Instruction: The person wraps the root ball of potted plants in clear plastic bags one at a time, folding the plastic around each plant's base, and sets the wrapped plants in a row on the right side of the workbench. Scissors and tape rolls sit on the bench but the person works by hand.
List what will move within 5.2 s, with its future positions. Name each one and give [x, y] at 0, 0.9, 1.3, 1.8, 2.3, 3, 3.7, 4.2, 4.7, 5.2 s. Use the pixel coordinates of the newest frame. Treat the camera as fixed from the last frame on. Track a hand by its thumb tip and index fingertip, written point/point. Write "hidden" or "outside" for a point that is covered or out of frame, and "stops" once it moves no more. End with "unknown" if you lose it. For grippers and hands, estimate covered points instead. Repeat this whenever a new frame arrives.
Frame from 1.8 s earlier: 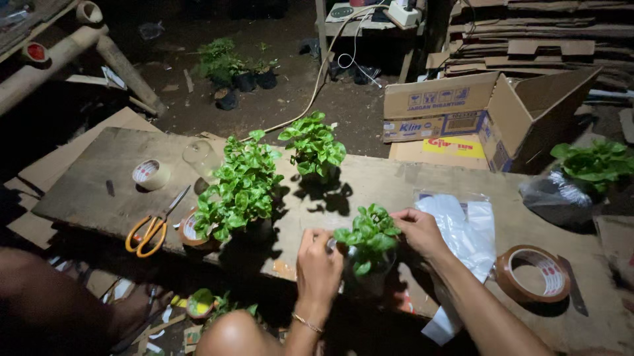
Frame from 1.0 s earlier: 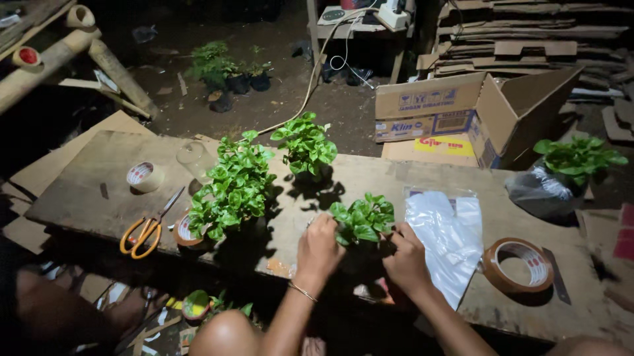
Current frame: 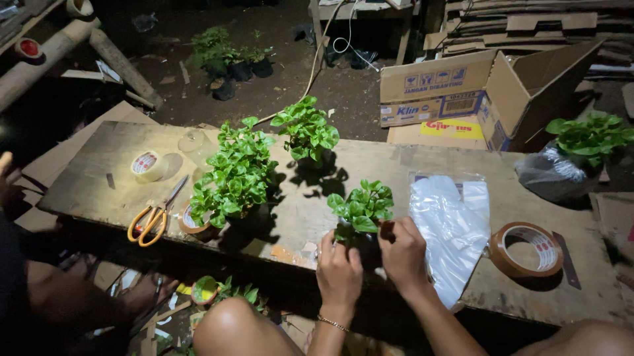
left hand: [352, 249]/[345, 237] [368, 255]/[369, 248] [372, 282]/[365, 269] [349, 254]/[342, 243] [352, 259]/[349, 251] [353, 245]/[356, 254] [356, 224]/[358, 229] [350, 229]/[353, 241] [346, 237]/[342, 235] [329, 234]/[330, 234]
right hand: [380, 230]/[384, 228] [378, 248]/[381, 254] [378, 254]/[374, 253] [354, 238]/[353, 244] [366, 249]/[359, 244] [380, 264]/[374, 251] [381, 249]/[382, 236] [365, 243]/[365, 233] [366, 241]/[360, 228] [378, 230]/[388, 226]

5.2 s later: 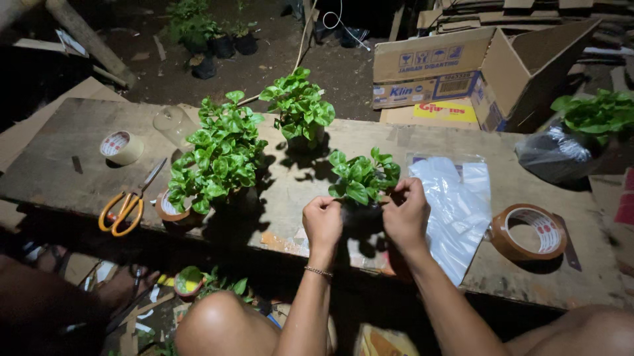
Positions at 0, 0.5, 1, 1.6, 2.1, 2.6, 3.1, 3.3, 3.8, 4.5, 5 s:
small leafy plant in clear plastic wrap: [363, 186] [363, 182] [363, 181] [402, 136] [496, 115] [472, 121] stops
leafy plant in black pot: [300, 111] [300, 111] [300, 111] [300, 111] [300, 111] [300, 111] [313, 130] [344, 136] stops
clear drinking glass: [175, 128] [175, 128] [175, 128] [175, 128] [175, 128] [175, 128] [175, 128] [175, 128] [175, 128] [165, 122] [151, 132]
left hand: [334, 201]/[335, 202] [337, 199]/[341, 198] [321, 216]/[308, 194] [313, 189]/[310, 183] [297, 183]/[289, 178] [259, 193]/[259, 196] [257, 199]/[252, 209] [265, 209]/[251, 227] [64, 150]/[61, 147] [146, 110]/[107, 103] [31, 137]/outside
right hand: [387, 194]/[399, 189] [393, 181]/[397, 166] [354, 220]/[352, 191] [377, 134]/[396, 120] [454, 116]/[495, 112] [294, 152]/[322, 112] [272, 154]/[278, 138] [307, 162]/[316, 150] [246, 212]/[250, 198] [245, 207]/[249, 186] [248, 213]/[252, 199]

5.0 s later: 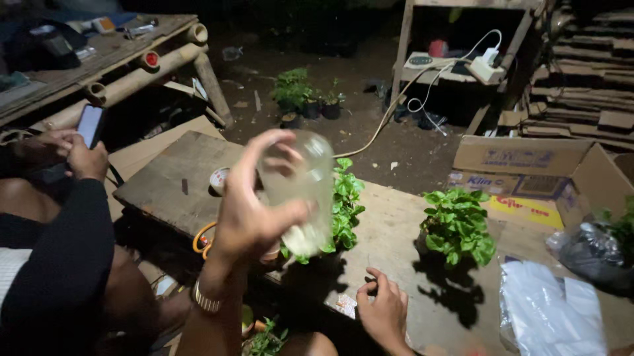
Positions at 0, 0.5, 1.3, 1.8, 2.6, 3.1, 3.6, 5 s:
clear drinking glass: [298, 191] hidden hidden [529, 312] [531, 299] [514, 284] [353, 324] [281, 177]
left hand: [309, 212]/[291, 140] [148, 153]/[120, 121] [83, 153]/[95, 124] [95, 150]/[95, 126] [95, 141]/[93, 124] [89, 119]/[87, 104] [152, 94]/[117, 76] [308, 175]/[269, 160]
right hand: [363, 289]/[369, 274] [378, 294]/[381, 276] [383, 290]/[383, 270] [384, 286]/[383, 265] [384, 288]/[380, 264] [383, 280]/[377, 259] [380, 284]/[382, 265] [358, 283]/[356, 266]

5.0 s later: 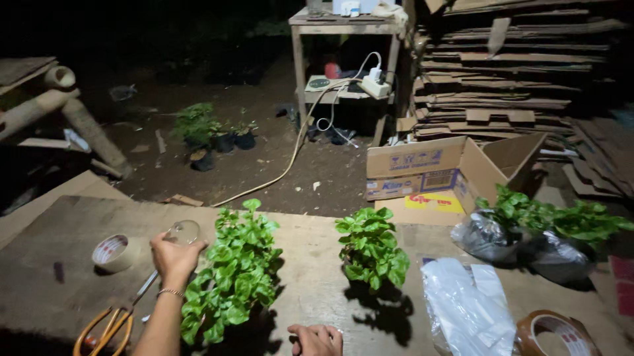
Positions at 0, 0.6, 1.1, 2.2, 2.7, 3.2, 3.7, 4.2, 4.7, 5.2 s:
clear drinking glass: [184, 238] [200, 245] stops
clear plastic bag: hidden hidden [515, 342] [508, 350] [502, 353] outside outside outside outside outside
left hand: [212, 233]/[161, 225] [143, 230]/[114, 219] outside [477, 346]/[473, 347] outside outside outside outside outside outside
right hand: [294, 342]/[287, 324] [301, 349]/[295, 330] outside [525, 312]/[513, 299] outside/[460, 320] outside/[468, 316] outside/[475, 338] outside outside outside

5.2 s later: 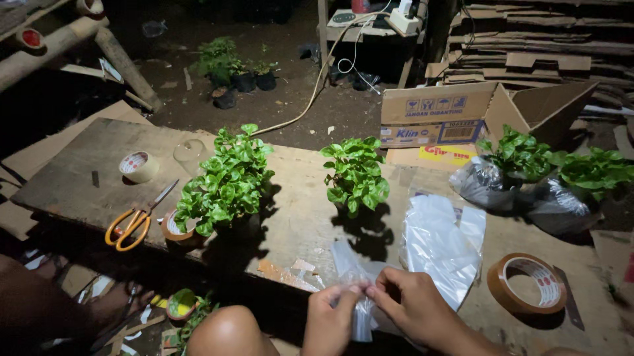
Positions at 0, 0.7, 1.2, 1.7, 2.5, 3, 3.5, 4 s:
leafy plant in black pot: [355, 179] [355, 179] [355, 179] [355, 179] [355, 179] [354, 179] [395, 148] [352, 205]
clear plastic bag: [355, 287] [327, 281] [337, 307] [329, 287] [322, 278] [332, 252] [344, 241] [330, 242]
left hand: [360, 287]/[367, 287] [257, 273]/[263, 272] [328, 277]/[325, 252] [305, 267]/[283, 251] [301, 251]/[301, 248] [304, 236]/[304, 228] [312, 222]/[316, 219] [296, 226]/[315, 220]
right hand: [371, 291]/[380, 290] [393, 273]/[400, 276] [357, 273]/[346, 257] [375, 270]/[370, 228] [345, 252]/[339, 242] [342, 208]/[350, 186] [376, 186]/[377, 168] [330, 228]/[334, 211]

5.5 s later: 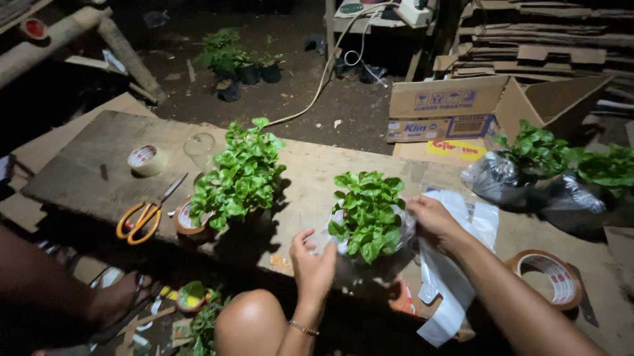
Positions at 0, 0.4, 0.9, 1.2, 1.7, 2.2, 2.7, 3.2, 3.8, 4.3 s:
left hand: [331, 243]/[311, 229] [331, 236]/[336, 236] [341, 234]/[339, 239] [337, 242]/[331, 238] [341, 223]/[349, 222] [338, 209]/[353, 205] [329, 219]/[316, 208] [326, 226]/[332, 208] [332, 236]/[333, 225] [331, 231]/[325, 236]
right hand: [406, 203]/[401, 205] [413, 204]/[406, 194] [395, 219]/[395, 199] [412, 216]/[411, 185] [394, 204]/[388, 209] [396, 190]/[380, 194] [419, 207]/[426, 197] [412, 215]/[409, 216] [416, 215]/[411, 205] [409, 217]/[410, 221]

